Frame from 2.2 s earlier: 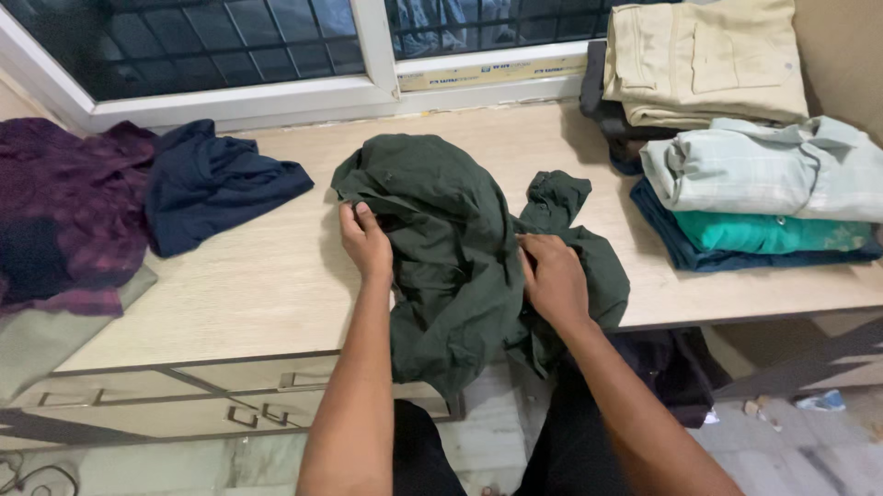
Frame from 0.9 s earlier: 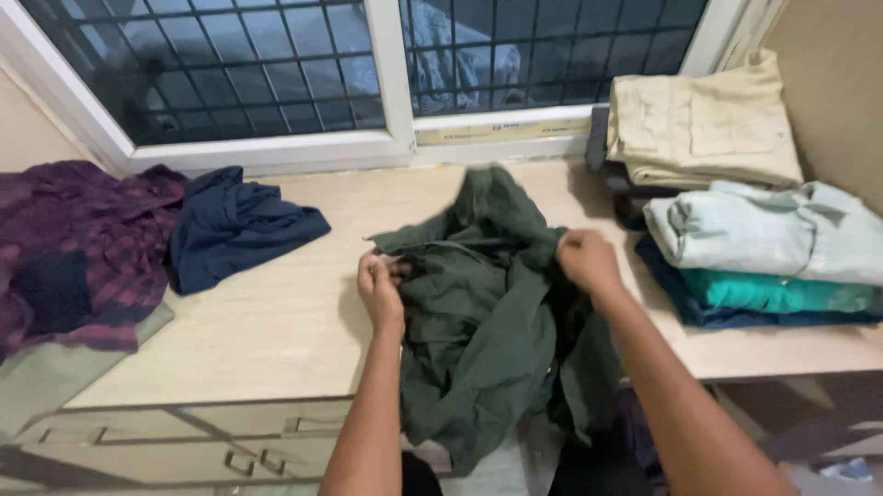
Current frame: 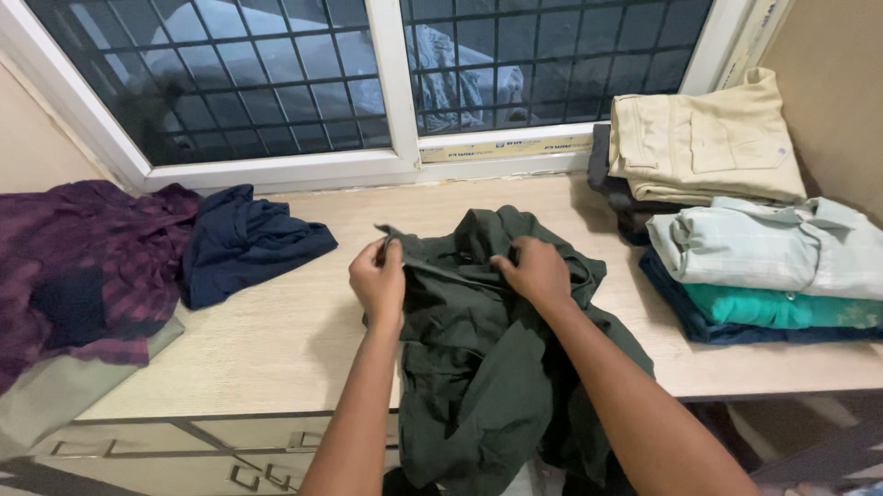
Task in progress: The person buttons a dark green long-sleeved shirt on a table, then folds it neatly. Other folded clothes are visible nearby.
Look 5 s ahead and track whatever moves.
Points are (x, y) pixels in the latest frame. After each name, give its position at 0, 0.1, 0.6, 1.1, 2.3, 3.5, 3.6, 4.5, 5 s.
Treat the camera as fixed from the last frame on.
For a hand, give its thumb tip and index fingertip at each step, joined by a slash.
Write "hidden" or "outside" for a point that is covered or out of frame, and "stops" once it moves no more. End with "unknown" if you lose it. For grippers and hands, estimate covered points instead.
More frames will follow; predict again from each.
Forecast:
dark green long-sleeved shirt: (490, 344) (490, 344) (502, 324) stops
left hand: (394, 240)/(395, 243) (402, 234)/(408, 254) (442, 254)/(458, 251) (478, 256)/(472, 254) (493, 252)/(485, 246) (486, 252)/(480, 248) stops
right hand: (493, 263)/(515, 248) (498, 259)/(515, 255) (514, 238)/(519, 229) (509, 241)/(512, 244) (498, 256)/(499, 253) stops

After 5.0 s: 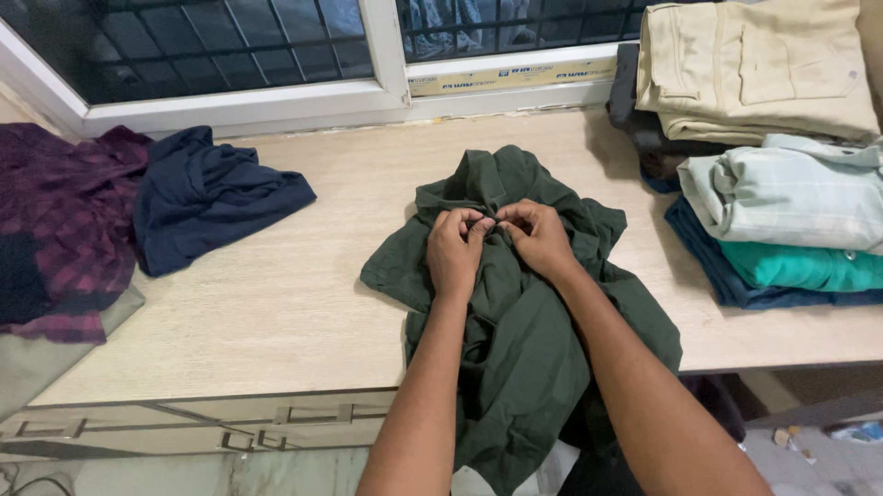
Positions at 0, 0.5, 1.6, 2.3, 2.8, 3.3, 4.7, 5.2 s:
right hand: (502, 224)/(499, 218) (502, 227)/(502, 221) (501, 224)/(498, 220) (504, 217)/(514, 220) (503, 215)/(509, 219) (502, 218)/(507, 216) (515, 203)/(511, 210) (499, 224)/(502, 220)

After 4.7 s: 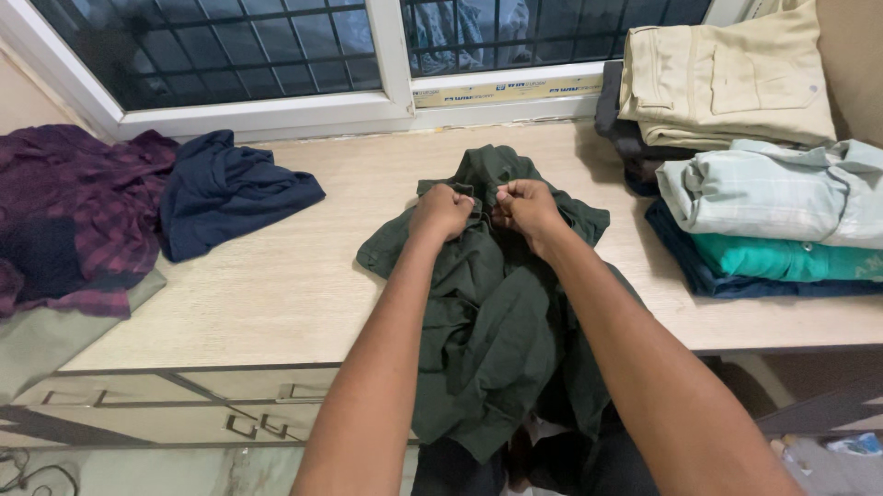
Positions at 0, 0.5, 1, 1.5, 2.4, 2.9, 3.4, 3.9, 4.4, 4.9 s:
left hand: (472, 200)/(461, 211) (474, 201)/(465, 216) (475, 201)/(465, 217) (480, 200)/(477, 218) (476, 205)/(473, 213) (487, 207)/(480, 219) (480, 207)/(476, 222) (462, 189)/(464, 199) (473, 200)/(448, 207) (464, 205)/(425, 202)
right hand: (496, 191)/(494, 197) (483, 209)/(485, 205) (483, 211)/(483, 206) (485, 213)/(486, 213) (490, 216)/(489, 214) (489, 216)/(489, 216) (487, 215)/(488, 218) (485, 214)/(492, 207) (503, 192)/(507, 188) (490, 195)/(490, 180)

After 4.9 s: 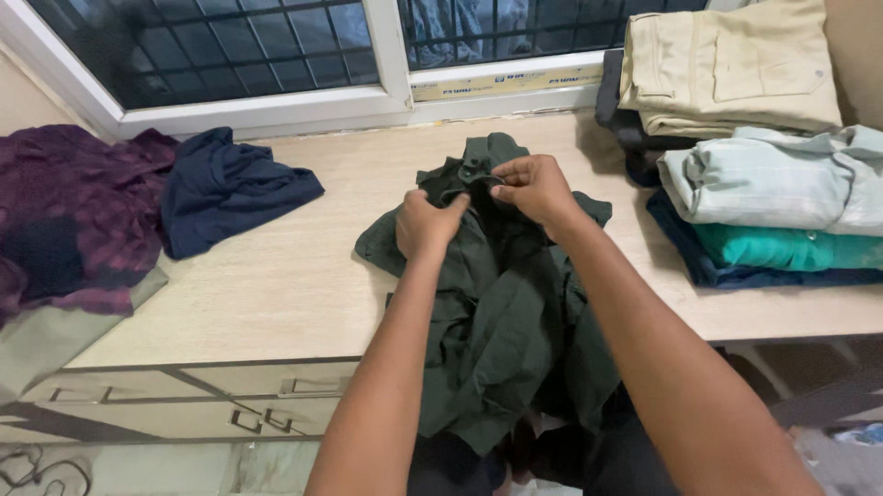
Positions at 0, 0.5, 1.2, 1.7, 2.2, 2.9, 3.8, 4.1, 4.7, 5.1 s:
dark green long-sleeved shirt: (497, 282) (502, 292) (501, 289) (496, 278) (493, 246) (485, 205) (495, 231) (499, 251) (492, 247) (490, 244)
left hand: (465, 199)/(425, 197) (494, 187)/(478, 195) (492, 214)/(482, 215) (490, 204)/(487, 202) (481, 162)/(480, 167) (459, 131)/(456, 134) (483, 145)/(465, 139) (477, 165)/(460, 157) (472, 182)/(449, 179) (471, 175)/(447, 178)
right hand: (491, 190)/(491, 174) (502, 182)/(506, 197) (520, 195)/(527, 193) (499, 205)/(503, 197) (497, 163)/(490, 165) (467, 139)/(468, 140) (486, 156)/(485, 157) (487, 177)/(486, 178) (482, 187)/(483, 189) (484, 181)/(483, 185)

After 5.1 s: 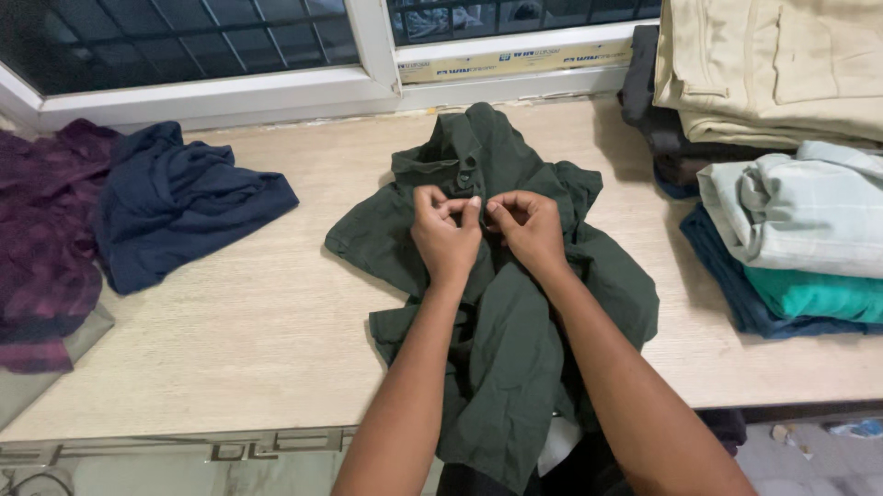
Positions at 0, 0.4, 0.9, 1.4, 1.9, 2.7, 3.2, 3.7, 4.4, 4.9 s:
left hand: (475, 197)/(444, 202) (479, 203)/(446, 197) (480, 202)/(445, 199) (479, 199)/(450, 200) (477, 204)/(443, 199) (477, 203)/(444, 201) (475, 207)/(449, 200) (449, 188)/(433, 198) (467, 198)/(450, 203) (423, 136)/(411, 147)
right hand: (491, 203)/(489, 206) (485, 209)/(488, 213) (487, 206)/(487, 209) (486, 208)/(488, 210) (485, 208)/(487, 212) (486, 208)/(489, 215) (487, 212)/(490, 220) (508, 219)/(504, 191) (516, 211)/(521, 198) (491, 200)/(506, 189)

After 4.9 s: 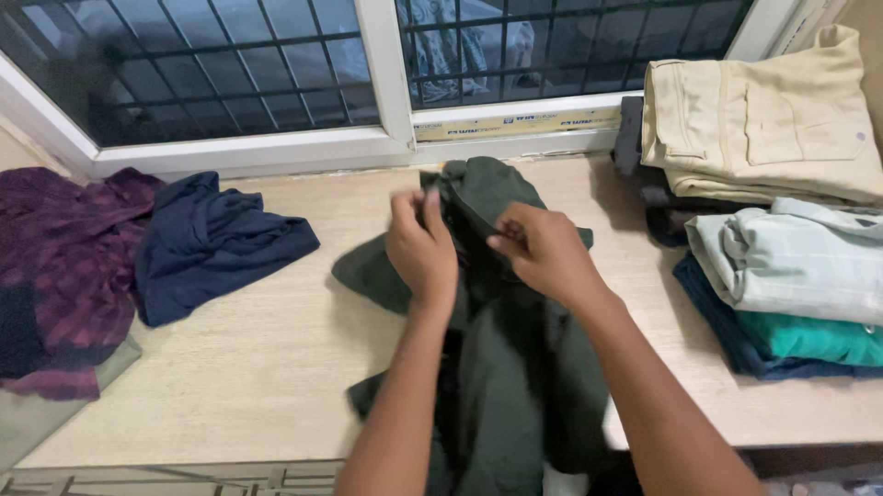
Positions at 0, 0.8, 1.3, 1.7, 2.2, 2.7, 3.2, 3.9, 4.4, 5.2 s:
dark green long-sleeved shirt: (494, 324) (455, 341) (444, 355) (433, 346) (466, 326) (477, 333) (485, 341) stops
left hand: (433, 188)/(423, 197) (447, 274)/(402, 257) (421, 275)/(404, 268) (407, 274)/(380, 252) (441, 237)/(431, 249) (465, 264)/(423, 244) (506, 295)/(495, 283) (471, 265)/(440, 268) (449, 288)/(455, 268) (460, 308)/(452, 300)
right hand: (493, 242)/(506, 232) (476, 283)/(489, 275) (464, 269)/(462, 270) (440, 298)/(447, 282) (510, 232)/(514, 229) (547, 216)/(529, 213) (515, 272)/(509, 250) (493, 278)/(506, 260) (506, 270)/(502, 269) (515, 298)/(507, 281)

